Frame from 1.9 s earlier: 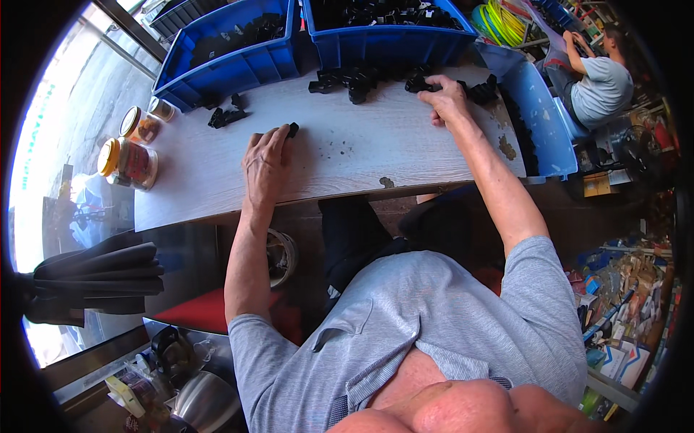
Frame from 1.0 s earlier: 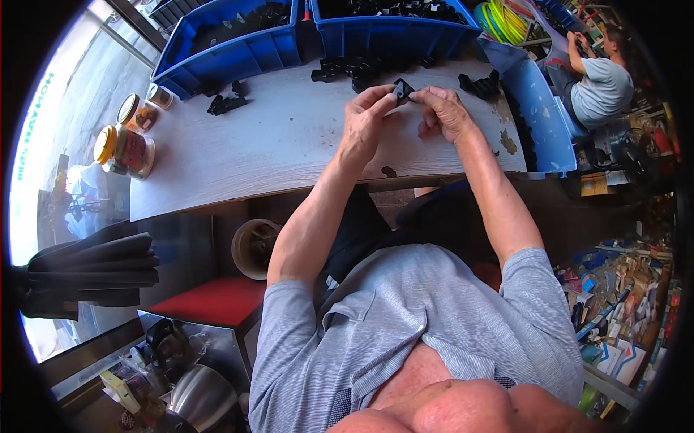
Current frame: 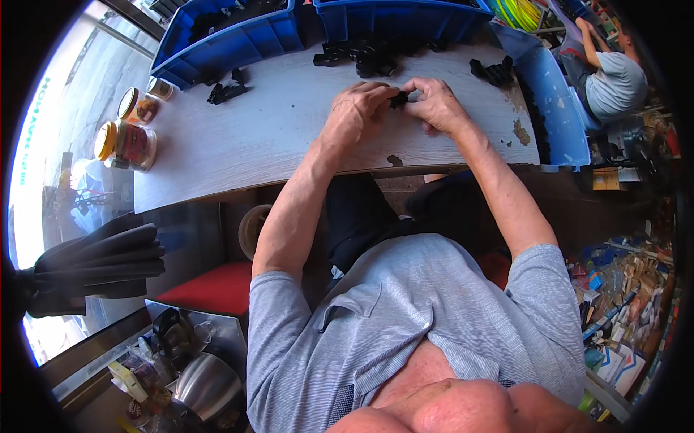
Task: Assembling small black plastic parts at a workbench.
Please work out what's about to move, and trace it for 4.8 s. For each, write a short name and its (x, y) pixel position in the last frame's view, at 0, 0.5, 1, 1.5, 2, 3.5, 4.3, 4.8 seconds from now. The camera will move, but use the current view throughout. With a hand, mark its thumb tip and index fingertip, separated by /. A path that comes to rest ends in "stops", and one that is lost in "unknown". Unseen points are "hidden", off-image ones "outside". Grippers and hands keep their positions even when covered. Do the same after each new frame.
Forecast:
black plastic housing: (408, 97) (406, 98) (430, 80) (474, 89) (509, 99) stops
small black plastic insert: hidden hidden hidden (275, 83) (284, 83) (381, 93) hidden hidden
black plastic housing: hidden hidden hidden hidden hidden (386, 93) (390, 92) (468, 63)
small black plastic insert: hidden hidden hidden (238, 75) (238, 75) (238, 75) (238, 75) (270, 74)
left hand: (386, 104)/(396, 90) (390, 112)/(402, 91) (247, 95)/(245, 78) (269, 89)/(275, 75) (275, 95)/(286, 77) (369, 95)/(377, 81) (285, 70)/(282, 52) (272, 93)/(278, 73)
right hand: (404, 107)/(402, 97) (408, 106)/(405, 94) (437, 86)/(440, 83) (466, 68)/(470, 72) (390, 62)/(402, 70) (392, 102)/(390, 88) (397, 98)/(402, 87) (464, 68)/(468, 66)

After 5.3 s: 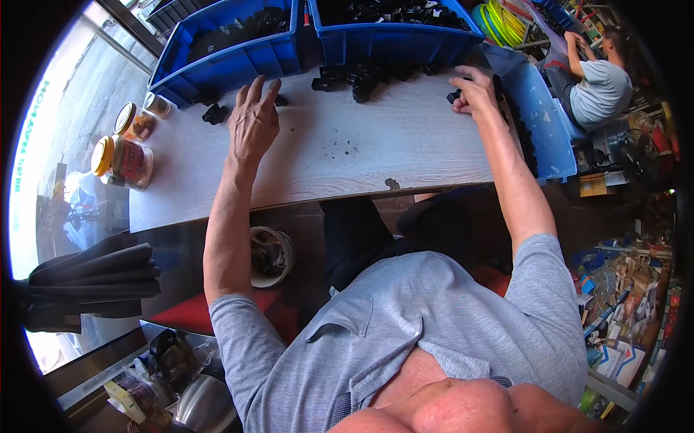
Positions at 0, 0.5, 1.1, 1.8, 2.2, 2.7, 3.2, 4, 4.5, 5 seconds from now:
small black plastic insert: (281, 101) (289, 103) (282, 109) (306, 117) (383, 119) (395, 109) (393, 110) hidden hidden hidden
black plastic housing: (429, 69) (432, 70) (438, 73) (428, 80) (402, 117) (401, 103) (398, 106) (396, 116) (431, 97) (485, 99)
small black plastic insert: hidden hidden hidden hidden (217, 114) (217, 114) (217, 114) (217, 114) (223, 112) (259, 110)
left hand: (271, 105)/(277, 85) (287, 113)/(286, 97) (277, 112)/(271, 108) (303, 124)/(301, 112) (372, 124)/(376, 108) (384, 118)/(389, 103) (384, 114)/(388, 101) (383, 130)/(388, 114) (235, 121)/(232, 107) (258, 119)/(260, 104)
right hand: (451, 79)/(456, 69) (433, 74)/(436, 65) (435, 81)/(440, 69) (432, 83)/(434, 80) (407, 118)/(407, 111) (407, 120)/(404, 99) (402, 119)/(394, 97) (401, 122)/(397, 110) (435, 102)/(438, 99) (483, 90)/(490, 87)

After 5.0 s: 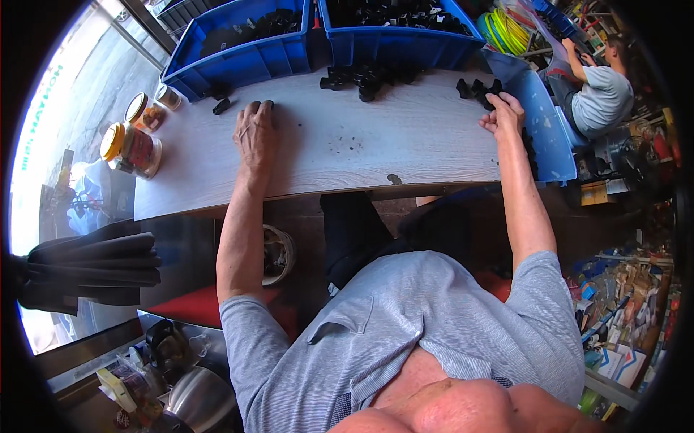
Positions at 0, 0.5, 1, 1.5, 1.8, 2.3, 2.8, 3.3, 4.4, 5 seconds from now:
small black plastic insert: (270, 105) (321, 107) (331, 113) (334, 114) (393, 121) (405, 127) hidden hidden hidden hidden
black plastic housing: hidden hidden (428, 75) (423, 105) (403, 123) (415, 124) (407, 127) (425, 102) hidden hidden
small black plastic insert: (221, 106) (221, 106) (221, 106) (221, 106) (221, 106) (221, 106) (221, 106) (240, 99) (328, 108) (388, 107)
black plastic housing: hidden hidden hidden hidden hidden hidden hidden hidden (412, 77) (408, 113)
left hand: (269, 114)/(271, 100) (324, 120)/(329, 104) (332, 123)/(330, 108) (328, 122)/(330, 109) (380, 122)/(386, 111) (393, 129)/(406, 118) (386, 136)/(397, 117) (241, 112)/(239, 95) (322, 118)/(325, 103) (379, 116)/(382, 98)
right hand: (486, 94)/(493, 92) (425, 80)/(430, 63) (424, 77)/(431, 69) (424, 112)/(430, 107) (404, 133)/(403, 121) (409, 134)/(404, 125) (408, 133)/(406, 122) (426, 108)/(429, 106) (406, 84)/(410, 86) (411, 119)/(411, 104)

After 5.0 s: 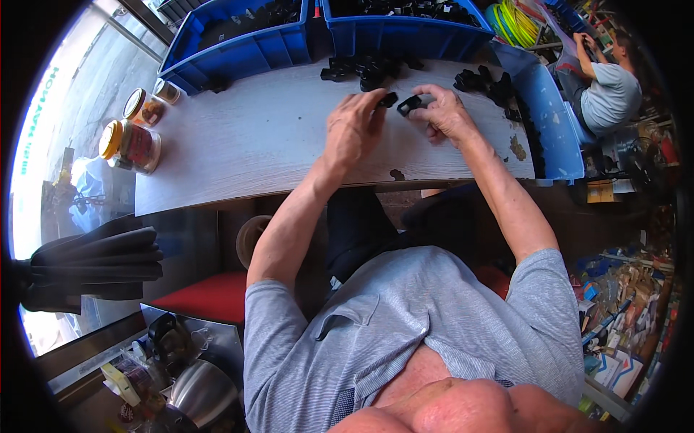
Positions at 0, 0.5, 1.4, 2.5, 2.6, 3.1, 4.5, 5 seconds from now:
small black plastic insert: (388, 100) (405, 105) hidden hidden hidden hidden hidden hidden
small black plastic insert: (219, 84) (219, 84) (219, 84) hidden hidden hidden (297, 110) (315, 113)
black plastic housing: hidden hidden hidden hidden hidden hidden (413, 66) (416, 86)
left hand: (380, 109)/(382, 91) (396, 113)/(403, 98) (385, 120)/(401, 102) (226, 88)/(220, 77) (237, 90)/(234, 80) (280, 112)/(283, 97) (291, 126)/(291, 106) (312, 123)/(310, 106)
right hand: (414, 112)/(414, 96) (412, 115)/(404, 96) (408, 118)/(405, 108) (404, 111)/(409, 102) (405, 111)/(411, 101) (410, 98)/(416, 94) (418, 64)/(423, 66) (417, 94)/(422, 88)

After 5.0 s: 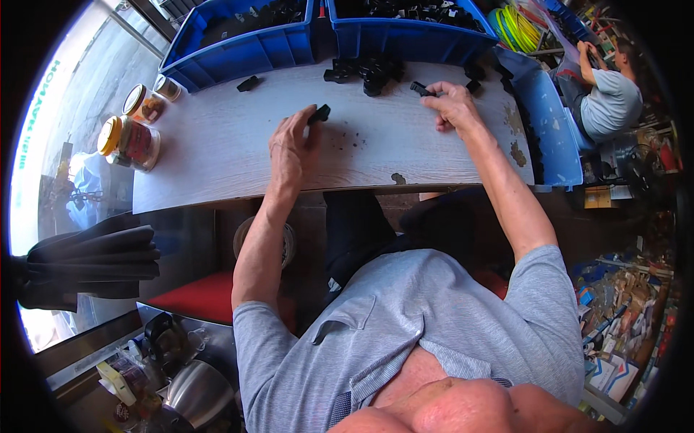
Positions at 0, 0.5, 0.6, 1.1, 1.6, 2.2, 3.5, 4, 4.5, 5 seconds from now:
small black plastic insert: (320, 114) (386, 115) (398, 111) (420, 112) hidden hidden hidden hidden hidden hidden
black plastic housing: (421, 90) (421, 103) (418, 104) (426, 109) (430, 114) (427, 114) (454, 86) (515, 91) hidden hidden
left hand: (315, 124)/(314, 106) (380, 122)/(381, 106) (390, 117)/(392, 102) (408, 111)/(419, 102) (404, 121)/(427, 106) (405, 126)/(424, 110) (396, 133)/(400, 121) (397, 132)/(401, 119) stops
right hand: (422, 98)/(426, 92) (422, 113)/(427, 100) (420, 115)/(425, 103) (423, 121)/(420, 108) (425, 123)/(422, 110) (425, 124)/(419, 111) (452, 92)/(460, 91) (504, 86)/(517, 89) (488, 64)/(500, 69) (529, 87)/(532, 98)

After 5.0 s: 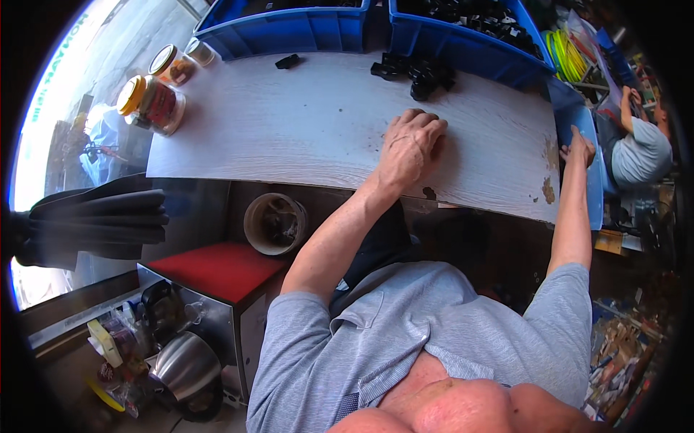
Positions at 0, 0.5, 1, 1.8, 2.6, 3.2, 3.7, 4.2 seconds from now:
small black plastic insert: (287, 62) (294, 58) (323, 71) (365, 107) (388, 107) (446, 114) hidden hidden
black plastic housing: hidden hidden (446, 81) (456, 93) (451, 99) (451, 112) (455, 113) (458, 115)
left hand: (439, 139)/(442, 128) (302, 67)/(297, 52) (316, 83)/(324, 68) (361, 109)/(366, 94) (379, 114)/(383, 99) (434, 111)/(445, 101) (434, 119)/(456, 106) (435, 124)/(456, 110)
right hand: (570, 121)/(571, 133) (496, 101)/(498, 100) (448, 84)/(452, 86) (462, 101)/(465, 91) (459, 103)/(461, 98) (453, 122)/(450, 109) stops

